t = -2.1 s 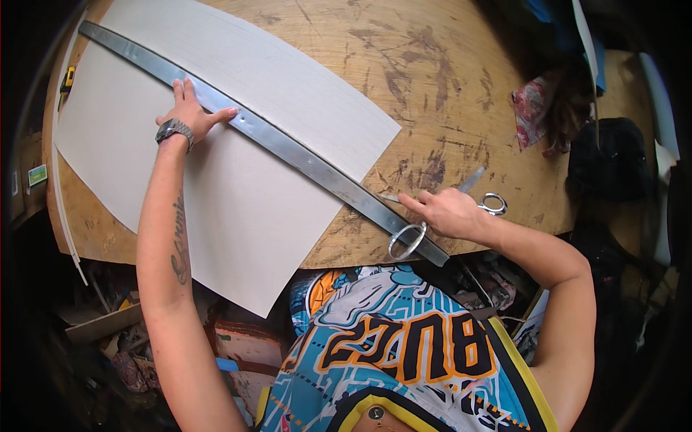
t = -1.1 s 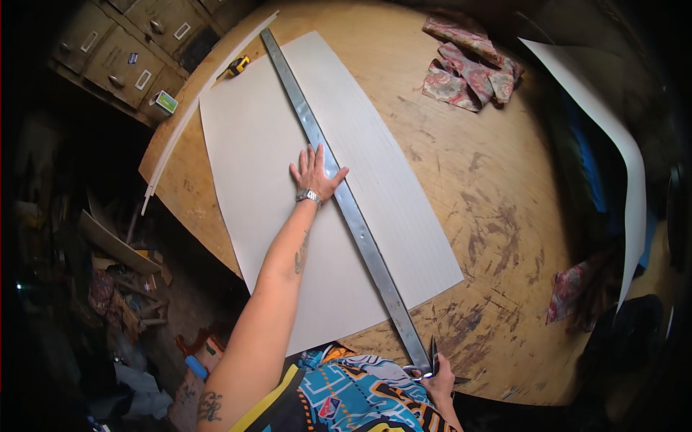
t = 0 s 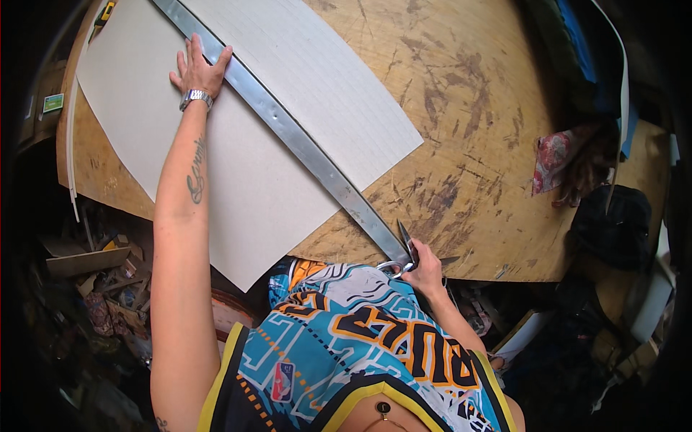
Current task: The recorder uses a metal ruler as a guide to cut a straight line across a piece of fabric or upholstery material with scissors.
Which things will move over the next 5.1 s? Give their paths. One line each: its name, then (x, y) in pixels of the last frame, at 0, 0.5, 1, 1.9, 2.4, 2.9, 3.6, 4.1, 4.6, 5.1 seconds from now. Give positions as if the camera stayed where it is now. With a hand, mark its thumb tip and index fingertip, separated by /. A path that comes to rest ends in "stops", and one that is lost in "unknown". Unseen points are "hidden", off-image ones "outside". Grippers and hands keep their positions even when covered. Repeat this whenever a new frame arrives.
long metal ruler: (247, 86) (248, 88) (249, 89) (246, 71) (247, 68) (256, 79) (264, 60) (263, 88) stops
large silver scissors: (409, 254) (410, 254) (409, 254) (374, 211) (373, 206) (373, 209) outside outside outside (311, 54)
right hand: (399, 268)/(413, 239) (403, 266)/(414, 239) (404, 264)/(412, 239) (366, 220)/(377, 194) (367, 217)/(377, 191) (368, 218)/(377, 197) outside outside outside (296, 57)/(285, 48)

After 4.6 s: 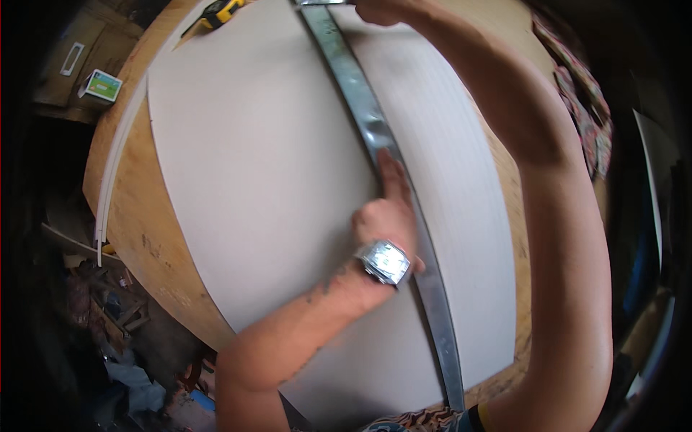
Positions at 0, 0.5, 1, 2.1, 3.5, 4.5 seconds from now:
long metal ruler: (400, 194) (400, 194) (400, 194) (400, 194) (407, 281) (423, 323)
large silver scissors: (337, 3) (493, 304) (447, 391) (471, 324) (450, 404) (451, 410)
left hand: (410, 271)/(386, 168) (400, 260)/(372, 150) (389, 240)/(372, 141) (416, 329)/(407, 267) (391, 198)/(344, 151) unknown
right hand: (364, 7)/(364, 13) (480, 300)/(473, 284) (441, 387)/(438, 371) (463, 332)/(458, 318) (434, 410)/(454, 398) (439, 414)/(457, 405)

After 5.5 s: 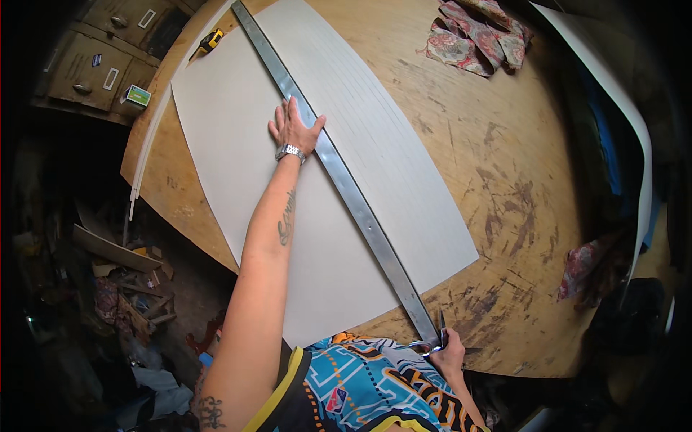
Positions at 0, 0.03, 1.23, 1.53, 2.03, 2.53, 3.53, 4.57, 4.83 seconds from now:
long metal ruler: (335, 167) (336, 168) (340, 183) (337, 178) (346, 162) (346, 198) stops
large silver scissors: (439, 340) (440, 340) (436, 335) (438, 335) (450, 144) (269, 4) (373, 116) (395, 260) (395, 192)
right hand: (428, 345)/(445, 330) (428, 344)/(445, 330) (423, 341)/(443, 325) (425, 342)/(447, 324) (450, 163)/(450, 139) (279, 4)/(278, 7) (362, 116)/(352, 109) (384, 252)/(375, 232) (384, 186)/(378, 173)

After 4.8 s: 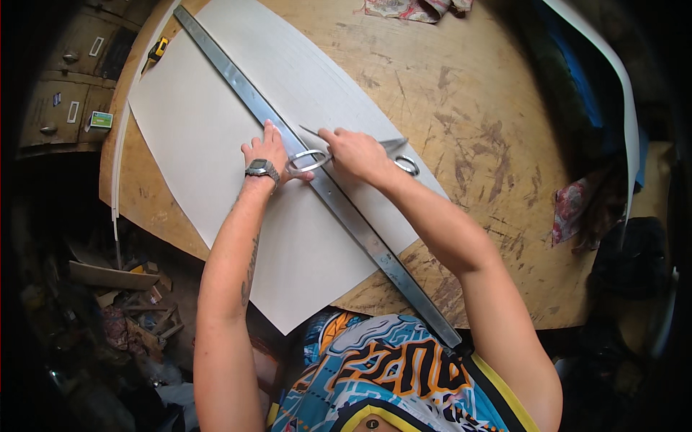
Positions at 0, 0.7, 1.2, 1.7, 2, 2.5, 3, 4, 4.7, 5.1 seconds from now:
long metal ruler: (314, 175) (314, 175) (300, 160) (293, 140) (290, 139) (295, 146) (296, 160) (296, 161) (298, 151) (295, 147)
large silver scissors: (350, 154) (454, 284) (419, 302) stops
left hand: (309, 181)/(270, 127) (302, 171)/(266, 121) (303, 163)/(263, 133) (282, 118)/(242, 100) (282, 116)/(241, 97) unknown
right hand: (337, 150)/(330, 139) (436, 286)/(427, 263) (407, 313)/(426, 284) (405, 308)/(425, 279) (405, 309)/(426, 278) (406, 309)/(427, 278) (408, 313)/(424, 280) (410, 313)/(426, 281) (414, 311)/(430, 279) (417, 313)/(429, 280)

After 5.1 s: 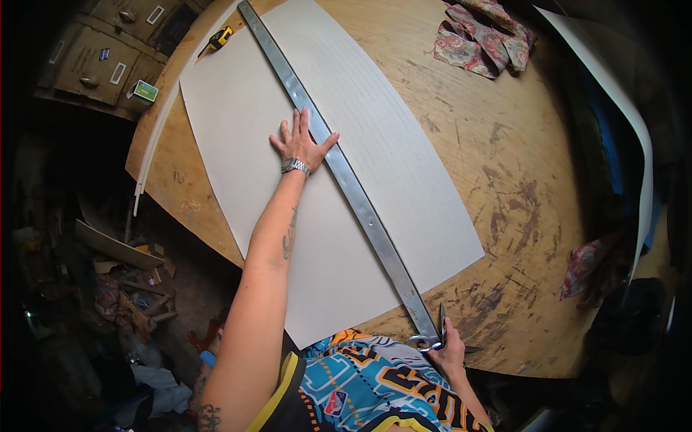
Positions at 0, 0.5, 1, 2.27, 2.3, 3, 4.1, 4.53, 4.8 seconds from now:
long metal ruler: (339, 170) (337, 167) (347, 190) (341, 172) (341, 172) (342, 171) (350, 184) (348, 172) (340, 147)
large silver scissors: (438, 335) (438, 335) (434, 334) (439, 335) (439, 335) (439, 334) (438, 333) (475, 297) (447, 149)
right hand: (429, 347)/(447, 318) (427, 347)/(447, 318) (423, 345)/(446, 316) (426, 346)/(448, 317) (426, 346)/(448, 317) (425, 346)/(448, 316) (424, 345)/(446, 315) (466, 307)/(480, 279) (449, 160)/(443, 135)

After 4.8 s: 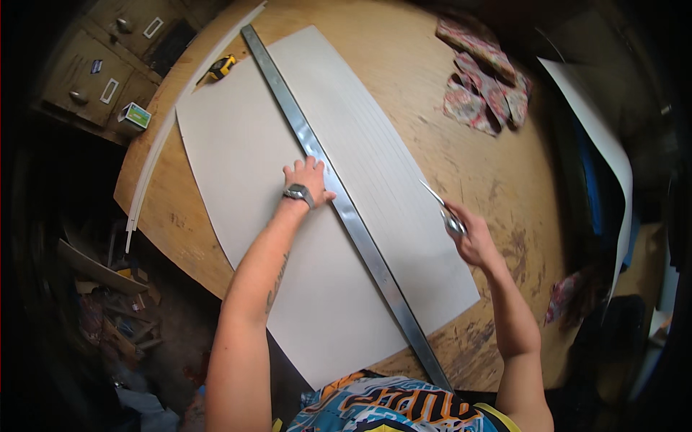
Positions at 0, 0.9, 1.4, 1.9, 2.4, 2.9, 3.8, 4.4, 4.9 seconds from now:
long metal ruler: (339, 201) (332, 187) (332, 187) (332, 187) (332, 187) (332, 187) (332, 187) (344, 241) (339, 229)
large silver scissors: (449, 215) (337, 103) (294, 69) (419, 261) (397, 326) (404, 266) (453, 358) (428, 375) (430, 372)
left hand: (336, 206)/(315, 160) (332, 207)/(310, 155) (330, 203)/(316, 165) (325, 203)/(300, 149) (316, 200)/(302, 163) (352, 262)/(325, 199) (351, 254)/(329, 192) (355, 230)/(317, 200) (347, 215)/(307, 186)
right hand: (450, 226)/(446, 201) (282, 45)/(282, 45) (303, 71)/(300, 71) (407, 263)/(393, 244) (386, 323)/(374, 304) (393, 265)/(384, 246) (444, 358)/(434, 340) (414, 380)/(435, 358) (415, 380)/(435, 357)

